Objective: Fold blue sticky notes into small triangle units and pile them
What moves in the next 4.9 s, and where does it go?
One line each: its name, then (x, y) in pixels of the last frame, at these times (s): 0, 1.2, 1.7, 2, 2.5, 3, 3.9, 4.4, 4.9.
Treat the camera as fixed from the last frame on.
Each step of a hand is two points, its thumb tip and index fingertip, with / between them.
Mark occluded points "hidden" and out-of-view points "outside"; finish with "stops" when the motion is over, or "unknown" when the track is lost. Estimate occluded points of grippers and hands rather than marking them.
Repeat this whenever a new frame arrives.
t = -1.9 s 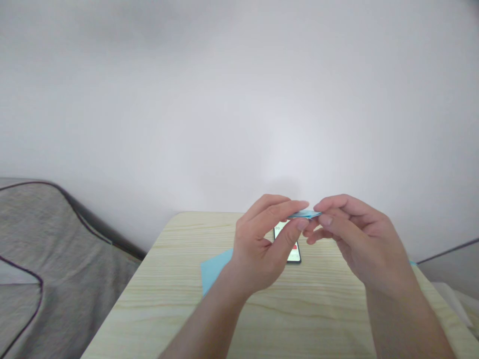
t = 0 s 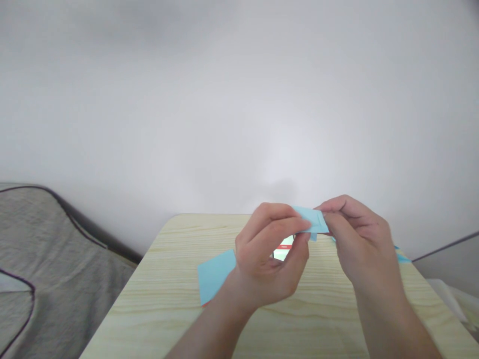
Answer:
folded light blue sticky note: (313, 220) (299, 216) (300, 223) (301, 223) (302, 210) (304, 212) (325, 236) (339, 350) outside
left hand: (303, 237)/(316, 229) (300, 222)/(287, 199) (301, 220)/(302, 227) (304, 219)/(304, 219) (297, 213)/(296, 231) (301, 218)/(300, 226) (317, 245)/(320, 225) outside/(325, 356) outside
right hand: (320, 212)/(319, 215) (315, 215)/(311, 220) (314, 218)/(308, 226) (309, 218)/(307, 233) (301, 227)/(301, 239) (304, 229)/(307, 244) (326, 251)/(323, 262) (359, 353)/outside outside

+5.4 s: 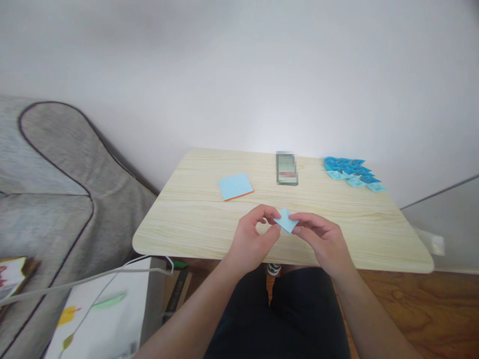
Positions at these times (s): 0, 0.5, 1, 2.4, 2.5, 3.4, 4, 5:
folded light blue sticky note: (286, 221) (279, 219) (279, 222) (278, 230) stops
left hand: (277, 226)/(280, 220) (272, 223)/(274, 218) (274, 227)/(277, 221) (274, 232)/(277, 236) (274, 232)/(277, 236) stops
right hand: (294, 227)/(290, 220) (286, 225)/(283, 218) (287, 227)/(283, 221) (285, 241)/(279, 231) (285, 237)/(280, 232) (287, 236)/(282, 233) (284, 239)/(280, 235) (284, 239)/(277, 234)

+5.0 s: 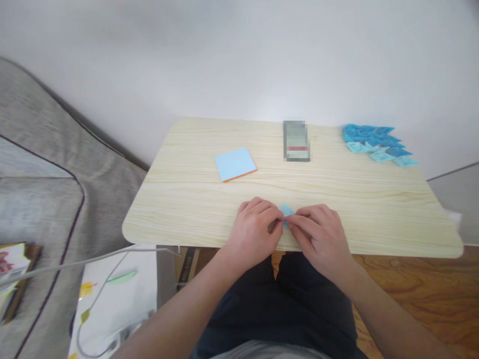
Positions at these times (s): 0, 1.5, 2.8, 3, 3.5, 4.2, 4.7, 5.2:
folded light blue sticky note: (286, 213) (285, 216) (283, 213) (288, 215) (295, 207) (285, 214) stops
left hand: (280, 221)/(284, 222) (277, 212)/(275, 214) (275, 213)/(286, 205) (278, 211)/(285, 209) (287, 209)/(288, 203) (278, 218)/(276, 219) (278, 212)/(276, 216) (278, 212)/(276, 215)
right hand: (294, 225)/(285, 219) (292, 209)/(296, 214) (290, 211)/(296, 209) (294, 211)/(296, 210) (301, 212)/(299, 210) (294, 221)/(293, 221) (293, 214)/(296, 217) (296, 214)/(297, 215)

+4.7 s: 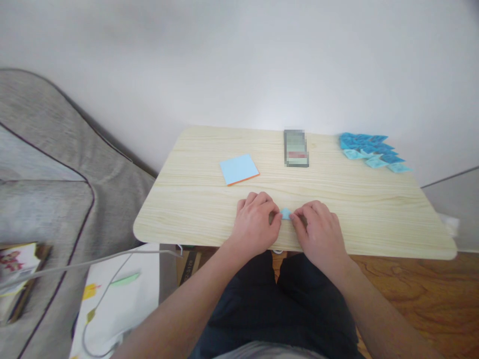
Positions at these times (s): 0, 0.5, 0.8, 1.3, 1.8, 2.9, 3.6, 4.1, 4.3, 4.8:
folded light blue sticky note: (285, 213) (286, 214) (286, 214) (285, 214) (288, 215) (277, 211) (278, 207) (284, 205) (286, 206) (290, 203)
left hand: (279, 214)/(278, 218) (279, 214)/(278, 217) (279, 215)/(277, 217) (279, 215)/(276, 217) (281, 213)/(287, 211) (274, 215)/(271, 203) (270, 210)/(269, 203) (280, 203)/(278, 204) (282, 202)/(280, 207) (288, 200)/(287, 194)
right hand: (293, 216)/(297, 219) (296, 216)/(297, 216) (294, 213)/(297, 217) (295, 217)/(296, 216) (300, 218)/(294, 215) (281, 210)/(282, 211) (285, 204)/(291, 204) (291, 203)/(292, 197) (288, 204)/(285, 204) (296, 199)/(292, 210)

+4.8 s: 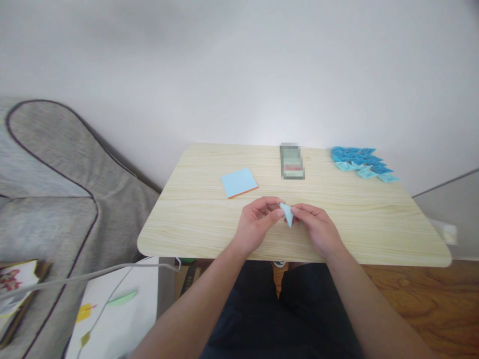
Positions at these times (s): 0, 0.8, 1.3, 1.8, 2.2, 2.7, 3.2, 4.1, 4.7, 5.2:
folded light blue sticky note: (287, 213) (283, 213) (282, 212) (283, 210) (286, 213) (285, 212) (285, 219) (286, 221) stops
left hand: (285, 211)/(284, 205) (280, 214)/(287, 208) (279, 212)/(286, 207) (281, 214)/(287, 205) (281, 215)/(288, 213) (280, 215)/(282, 209) (279, 219)/(285, 221) (282, 219)/(288, 222) (281, 225)/(290, 218) (281, 225)/(287, 224)
right hand: (293, 209)/(290, 221) (290, 210)/(285, 218) (286, 213)/(280, 211) (285, 214)/(285, 208) (287, 212)/(289, 209) (285, 218)/(291, 211) (286, 224)/(285, 218) (291, 222)/(288, 221) (294, 223)/(291, 220) (293, 225)/(292, 224)

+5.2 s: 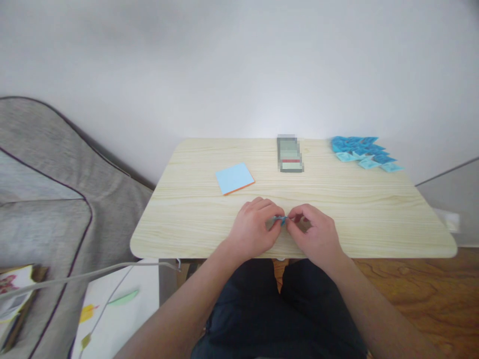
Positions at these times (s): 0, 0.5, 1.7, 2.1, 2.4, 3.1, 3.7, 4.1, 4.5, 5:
folded light blue sticky note: (282, 219) (282, 221) (309, 128) (299, 100) (296, 97) (295, 102) (294, 103) stops
left hand: (279, 221)/(285, 220) (273, 225)/(284, 224) (291, 132)/(311, 133) (287, 100)/(302, 73) (295, 95)/(292, 105) (291, 102)/(292, 107) (288, 102)/(290, 104) (287, 106)/(288, 109) (289, 106)/(290, 108) (289, 97)/(291, 108)
right hand: (291, 221)/(290, 220) (291, 220)/(289, 221) (310, 125)/(301, 127) (305, 98)/(299, 93) (301, 95)/(298, 91) (300, 96)/(299, 97) (297, 103)/(291, 108) (297, 103)/(291, 111) stops

